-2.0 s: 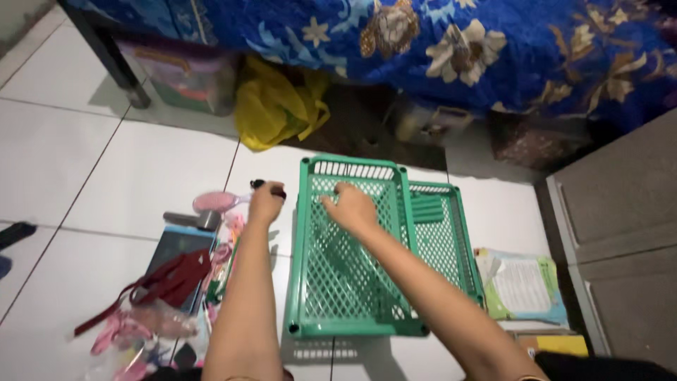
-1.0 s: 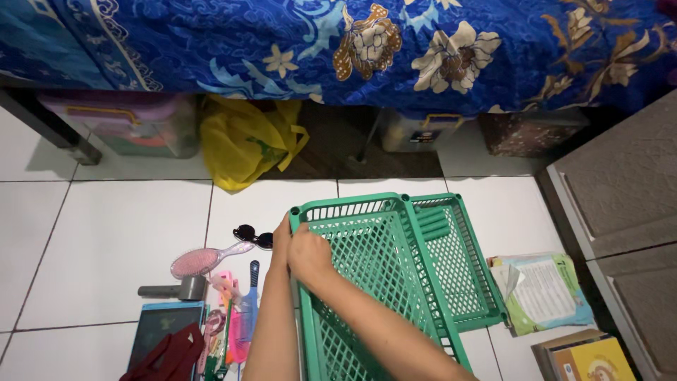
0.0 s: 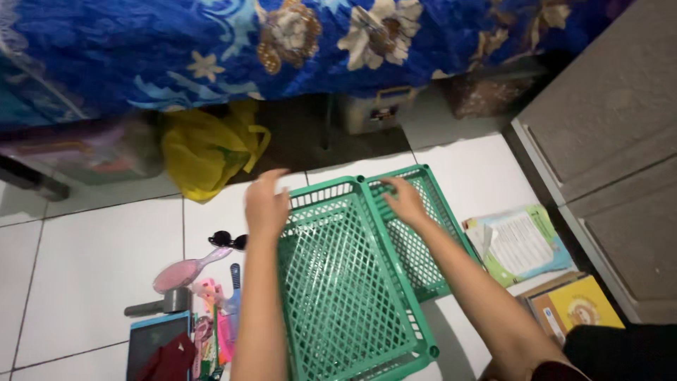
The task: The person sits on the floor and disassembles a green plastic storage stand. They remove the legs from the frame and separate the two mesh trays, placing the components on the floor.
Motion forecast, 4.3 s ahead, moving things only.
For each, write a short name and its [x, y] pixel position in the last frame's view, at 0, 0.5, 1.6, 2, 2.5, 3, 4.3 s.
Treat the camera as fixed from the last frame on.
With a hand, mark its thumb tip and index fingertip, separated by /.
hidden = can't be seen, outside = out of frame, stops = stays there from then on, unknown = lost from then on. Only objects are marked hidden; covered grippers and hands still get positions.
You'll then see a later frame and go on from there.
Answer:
green mesh tray: [344, 284] [331, 272] [330, 289] [328, 295] [342, 274] [338, 270] [320, 265]
green mesh tray: [421, 235] [421, 235] [421, 235] [421, 235] [421, 235] [422, 236] [447, 201]
left hand: [284, 192]/[281, 173] [348, 184]/[339, 178] [274, 265]/[235, 258] [265, 295]/[262, 298] [279, 295]/[281, 284] [285, 288]/[293, 287] [275, 280]/[278, 276]
right hand: [384, 197]/[382, 181] [365, 200]/[362, 195] [374, 267]/[372, 245] [374, 262]/[369, 255] [471, 228]/[453, 225] [468, 269]/[464, 271] [485, 251]/[485, 253]

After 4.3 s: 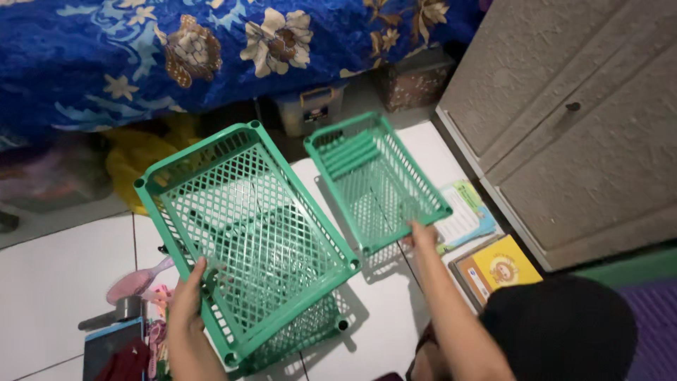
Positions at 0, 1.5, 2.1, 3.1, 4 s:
green mesh tray: [245, 243] [276, 241] [281, 227] [292, 226] [306, 225]
green mesh tray: [376, 182] [290, 193] [281, 209] [294, 212] [308, 215]
left hand: [201, 260]/[210, 259] [227, 250]/[248, 240] [230, 248]/[259, 241] [235, 244]/[255, 232] [258, 238]/[276, 231]
right hand: [408, 218]/[410, 221] [360, 242]/[358, 234] [352, 252]/[356, 242] [358, 264]/[366, 250] [384, 261]/[375, 258]

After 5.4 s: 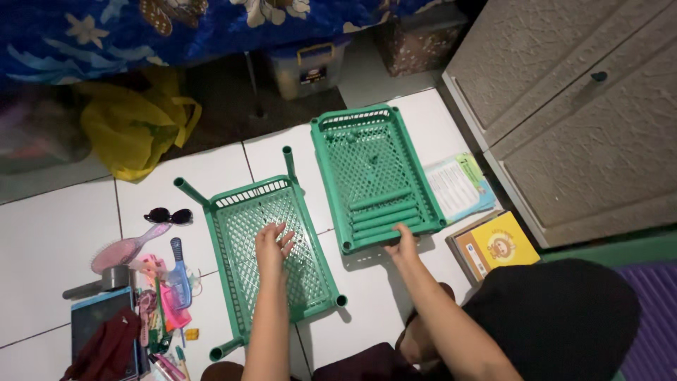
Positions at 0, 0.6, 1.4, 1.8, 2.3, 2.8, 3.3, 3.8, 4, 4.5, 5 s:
green mesh tray: [372, 184] [356, 186] stops
green mesh tray: [376, 177] [358, 181] stops
green mesh base tray: [271, 257] [271, 257] [271, 257] [266, 248] [239, 240] [239, 230] [247, 224] [230, 237] [233, 237] stops
green plastic leg tube: [338, 301] [338, 301] [337, 298] [329, 295] [322, 277] [325, 283] [336, 283] [396, 186] [375, 199] [362, 221] [363, 234]
green plastic leg tube: [290, 165] [290, 165] [290, 165] [283, 158] [254, 135] [249, 111] [273, 113] [240, 120] [248, 120] [254, 122] [254, 118]
green plastic leg tube: [193, 193] [193, 193] [193, 193] [186, 184] [138, 165] [115, 146] [146, 134] [120, 158] [130, 155] [139, 154] [135, 150]
left hand: [271, 229]/[273, 224] [270, 231]/[270, 226] [263, 228]/[265, 225] [281, 270]/[289, 274] [269, 286]/[275, 285] [273, 292]/[271, 284] [275, 293]/[274, 286] [260, 289]/[261, 286] [261, 287]/[263, 287] [265, 288]/[266, 283] [264, 287]/[268, 277]
right hand: [393, 226]/[396, 218] [377, 221]/[376, 220] [336, 305]/[323, 277] [316, 300]/[317, 296] [309, 284]/[311, 283] [306, 259]/[315, 277] [338, 241]/[340, 253] [420, 177]/[420, 182] [396, 193]/[397, 198] [378, 221]/[375, 213] [377, 238]/[374, 238]

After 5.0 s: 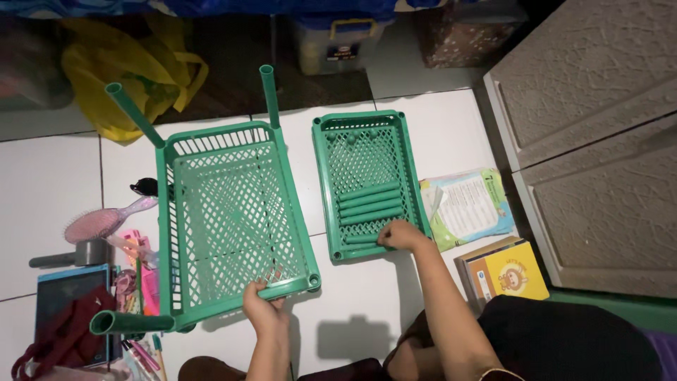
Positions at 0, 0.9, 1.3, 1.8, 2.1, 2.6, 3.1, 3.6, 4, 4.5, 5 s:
green mesh base tray: [235, 222] [235, 224] [255, 211] [285, 204] [284, 214] [236, 204] [239, 203] [249, 203] [256, 207] [290, 215] [328, 255]
green plastic leg tube: [370, 239] [364, 174] [364, 174] hidden hidden hidden hidden hidden hidden hidden hidden
green plastic leg tube: [271, 97] [269, 100] [332, 95] [424, 111] [422, 125] [410, 194] [364, 208] [368, 188] [371, 185] hidden hidden
green plastic leg tube: [135, 115] [137, 120] [190, 74] [272, 36] [285, 54] [194, 52] [206, 54] [224, 58] [241, 65] [338, 56] [453, 100]
left hand: [259, 283]/[265, 271] [259, 287]/[263, 272] [265, 283]/[267, 280] [266, 287]/[267, 286] [242, 288]/[252, 280] [225, 283]/[230, 269] [226, 281]/[230, 272] [233, 281]/[237, 270] [237, 278]/[240, 274] [240, 281]/[242, 280] [261, 289]/[264, 294]
right hand: [383, 242]/[380, 242] [363, 207]/[362, 188] [378, 169]/[384, 144] [409, 99]/[405, 116] [403, 120]/[417, 141] [413, 178]/[407, 192] [369, 205]/[361, 211] [365, 189]/[355, 198] [364, 185]/[359, 191] [409, 123]/[416, 108] [442, 75]/[438, 97]

